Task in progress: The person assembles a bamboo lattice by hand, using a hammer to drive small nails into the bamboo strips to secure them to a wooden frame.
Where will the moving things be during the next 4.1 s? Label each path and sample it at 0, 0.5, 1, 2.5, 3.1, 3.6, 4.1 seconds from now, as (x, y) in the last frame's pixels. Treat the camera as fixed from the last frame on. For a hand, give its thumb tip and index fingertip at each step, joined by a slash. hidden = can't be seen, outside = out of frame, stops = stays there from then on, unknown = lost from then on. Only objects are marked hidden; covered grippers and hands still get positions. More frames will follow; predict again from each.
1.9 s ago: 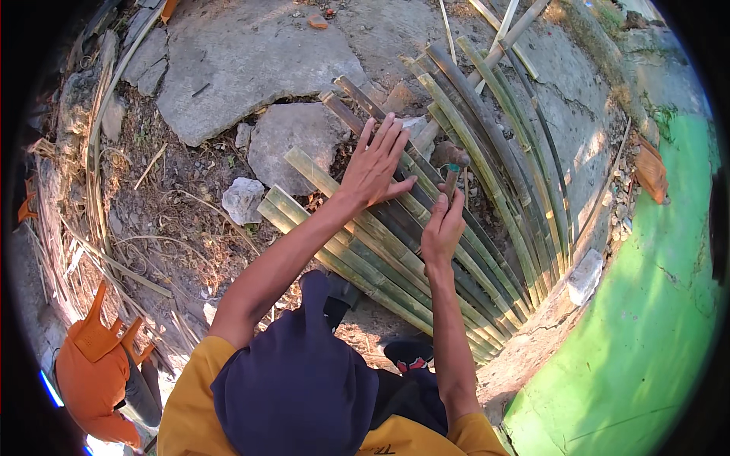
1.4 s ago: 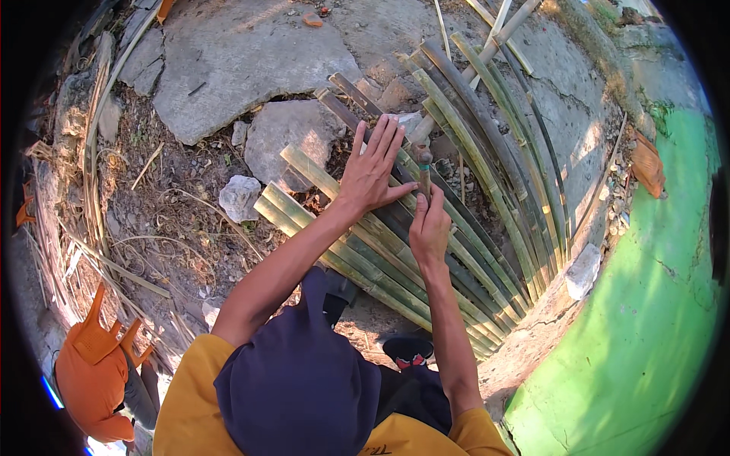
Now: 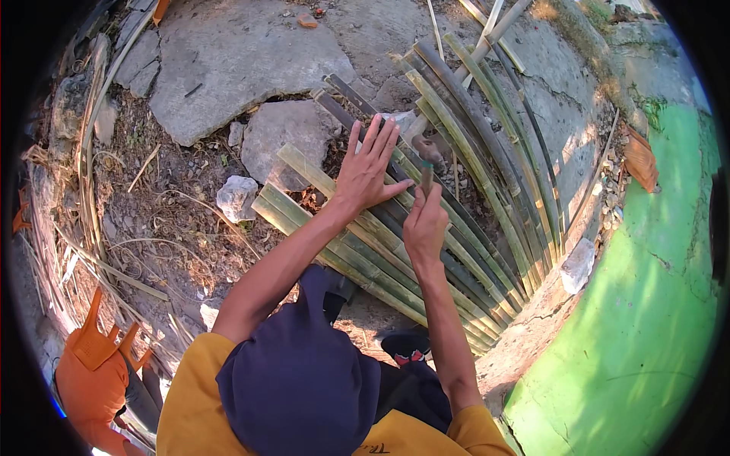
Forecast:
hammer with wooden handle and teal band: (428, 174) (424, 163) (441, 176) (439, 153) (422, 167) (421, 164) (428, 165)
right hand: (417, 186)/(419, 185) (417, 180)/(420, 178) (423, 180)/(426, 181) (431, 171)/(431, 177) (421, 182)/(425, 186) stops

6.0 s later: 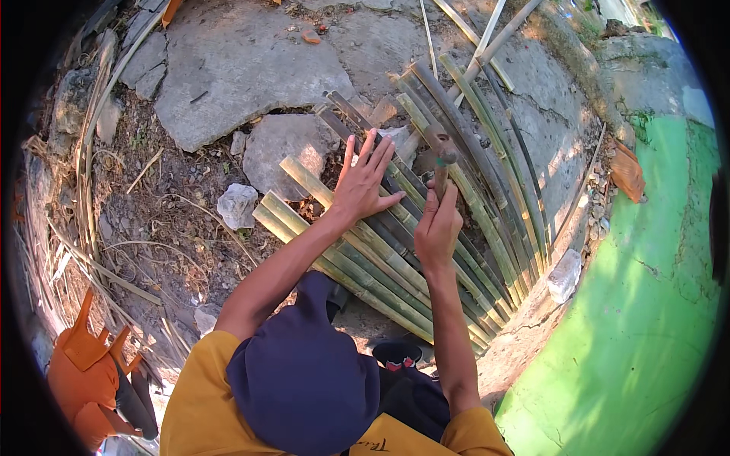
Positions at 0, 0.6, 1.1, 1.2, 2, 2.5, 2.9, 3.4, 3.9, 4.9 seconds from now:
hammer with wooden handle and teal band: (441, 171) (415, 175) (455, 155) (479, 160) (438, 147) (461, 161) (452, 165) (448, 165) (451, 187) (425, 174)
right hand: (431, 186)/(431, 183) (414, 191)/(418, 197) (431, 177)/(433, 185) (448, 174)/(447, 180) (429, 169)/(431, 175) (433, 176)/(435, 180) (431, 181)/(430, 185) (428, 183)/(428, 184) (426, 189)/(429, 191) (425, 197)/(425, 192)

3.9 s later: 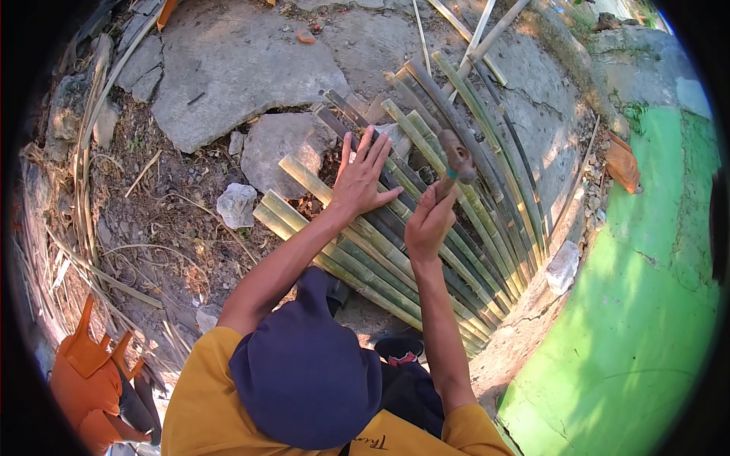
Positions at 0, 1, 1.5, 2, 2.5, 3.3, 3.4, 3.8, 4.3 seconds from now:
hammer with wooden handle and teal band: (448, 180) (422, 168) (444, 209) (414, 185) (421, 165) (428, 165) (429, 173) (433, 159) (444, 167)
left hand: (403, 187)/(388, 136) (387, 165)/(387, 133) (374, 143)/(375, 133) (369, 157)/(377, 123) (380, 186)/(378, 117) (376, 145)/(377, 116) (374, 122)/(371, 111) (370, 113)/(355, 120) (372, 113)/(356, 121)
right hand: (423, 183)/(427, 184) (423, 191)/(423, 186) (438, 223)/(434, 221) (412, 206)/(414, 201) (418, 186)/(419, 184) (423, 183)/(421, 189) (419, 184)/(419, 189) (421, 177)/(424, 180) (426, 180)/(427, 187)

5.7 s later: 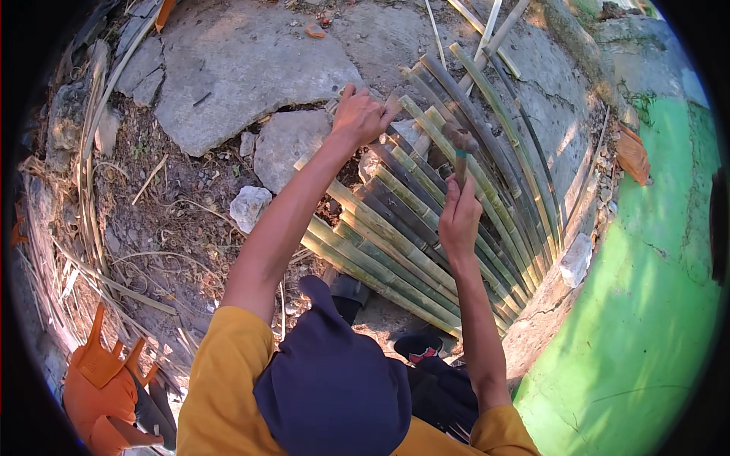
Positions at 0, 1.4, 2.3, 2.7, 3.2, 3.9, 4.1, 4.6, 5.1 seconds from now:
hammer with wooden handle and teal band: (461, 163) (446, 169) (441, 165) (423, 163) (447, 170) (441, 162) (443, 156) (483, 167) (441, 183)
left hand: (390, 109)/(375, 116) (394, 107)/(379, 112) (394, 107)/(378, 119) (396, 103)/(380, 114) (401, 110)/(392, 115) (396, 105)/(380, 118) (395, 108)/(379, 121) (397, 107)/(375, 121) (394, 105)/(374, 118)
right hand: (449, 180)/(449, 183) (448, 179)/(449, 186) (440, 183)/(447, 182) (434, 183)/(442, 182) (452, 180)/(458, 182) (448, 179)/(453, 182) (443, 176)/(449, 184) (456, 181)/(452, 182) (433, 193)/(437, 198)

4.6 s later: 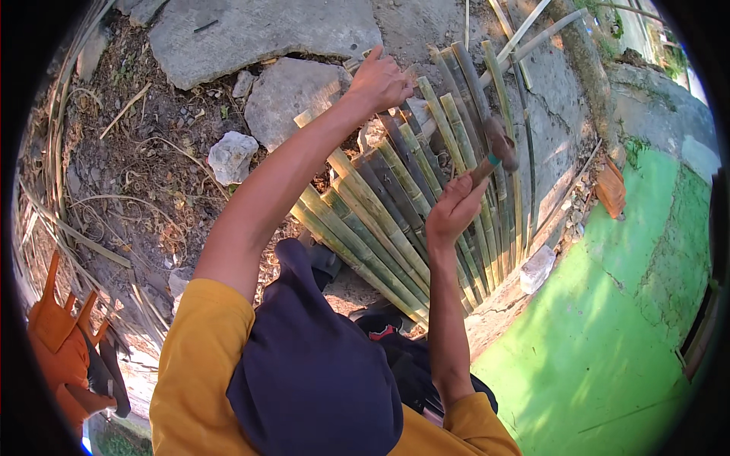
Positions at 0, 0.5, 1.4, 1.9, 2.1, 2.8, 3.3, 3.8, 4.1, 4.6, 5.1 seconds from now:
hammer with wooden handle and teal band: (486, 165) (435, 169) (428, 170) (433, 167) (468, 165) (468, 331) (400, 328) hidden hidden hidden hidden
left hand: (410, 83)/(383, 92) (408, 81)/(382, 87) (404, 81)/(383, 85) (403, 83)/(382, 85) (396, 81)/(380, 80) (406, 100)/(406, 94) (402, 102)/(412, 92) (393, 98)/(406, 90) (388, 101)/(403, 89) (397, 118)/(412, 101) (400, 110)/(410, 99)
right hand: (457, 172)/(451, 172) (426, 177)/(427, 182) (426, 177)/(425, 181) (431, 175)/(428, 183) (466, 182)/(462, 191) (465, 336)/(461, 340) (393, 330)/(392, 332) (411, 354)/(413, 352) (408, 338)/(412, 338) (396, 339)/(400, 338) (447, 356)/(451, 355)

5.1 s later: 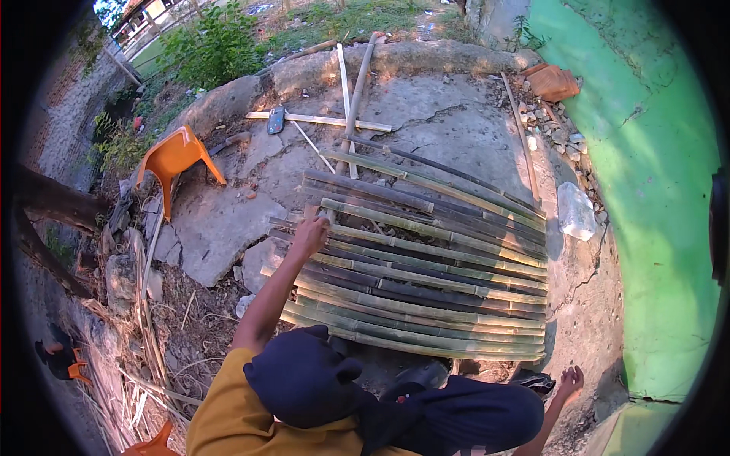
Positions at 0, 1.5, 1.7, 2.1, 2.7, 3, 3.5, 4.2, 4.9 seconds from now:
hammer with wooden handle and teal band: hidden hidden hidden hidden hidden hidden hidden (501, 324) (345, 231)
right hand: (572, 367)/(577, 363) (343, 225)/(342, 224) (344, 225)/(341, 224) (343, 225)/(340, 224) (334, 229)/(334, 225) (419, 234)/(423, 226) (463, 391)/(474, 388) (499, 328)/(502, 329) (345, 242)/(350, 235)

